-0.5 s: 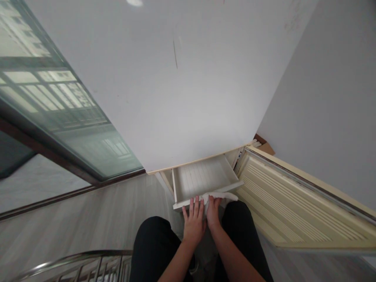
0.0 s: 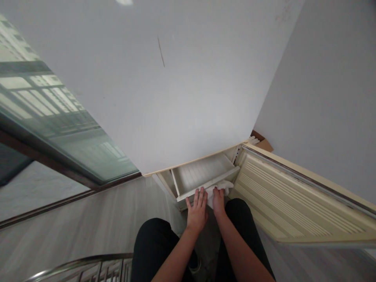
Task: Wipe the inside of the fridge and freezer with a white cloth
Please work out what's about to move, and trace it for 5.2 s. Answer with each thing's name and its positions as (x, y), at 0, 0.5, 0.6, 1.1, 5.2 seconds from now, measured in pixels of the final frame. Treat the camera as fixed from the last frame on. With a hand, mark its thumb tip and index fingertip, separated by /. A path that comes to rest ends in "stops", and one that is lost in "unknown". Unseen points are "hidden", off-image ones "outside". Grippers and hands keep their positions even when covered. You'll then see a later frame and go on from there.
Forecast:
white cloth: (213, 191) (208, 186) (207, 187) (211, 189) (222, 192)
white plastic freezer drawer: (203, 176) (201, 170) (200, 169) (199, 167) (196, 168)
white plastic freezer drawer: hidden hidden hidden (202, 178) (202, 188)
left hand: (205, 211)/(208, 194) (199, 199)/(203, 181) (196, 197)/(202, 181) (195, 184)/(197, 169) (207, 199)/(207, 203)

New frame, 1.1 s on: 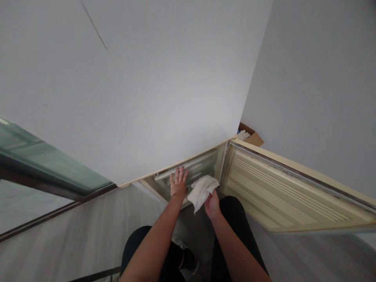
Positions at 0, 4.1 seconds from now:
white cloth: (201, 190) (214, 192)
white plastic freezer drawer: (193, 179) (194, 189)
left hand: (185, 186)/(187, 170) (200, 199)/(200, 204)
right hand: (211, 186)/(205, 185) (220, 184)/(213, 182)

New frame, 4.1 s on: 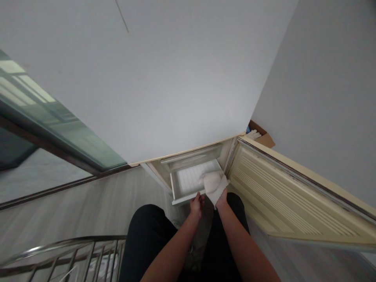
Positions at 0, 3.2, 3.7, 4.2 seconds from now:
left hand: (200, 191)/(199, 195) (180, 195)/(180, 190) stops

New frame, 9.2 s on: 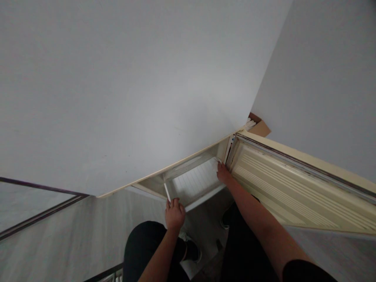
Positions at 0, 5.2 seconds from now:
white cloth: (219, 163) (199, 177)
white plastic freezer drawer: (195, 184) (190, 175)
left hand: (179, 205)/(179, 200) (187, 191)/(190, 179)
right hand: (217, 172)/(215, 165) (203, 174)/(202, 174)

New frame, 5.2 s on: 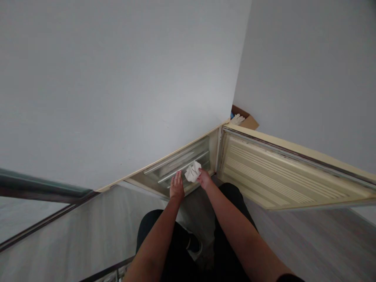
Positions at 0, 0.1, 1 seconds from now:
white cloth: (193, 172) (193, 172) (208, 207)
left hand: (182, 186)/(185, 174) (186, 184)/(187, 175) (201, 206)/(201, 203)
right hand: (196, 168)/(195, 168) (197, 170)/(196, 170) (200, 198)/(202, 198)

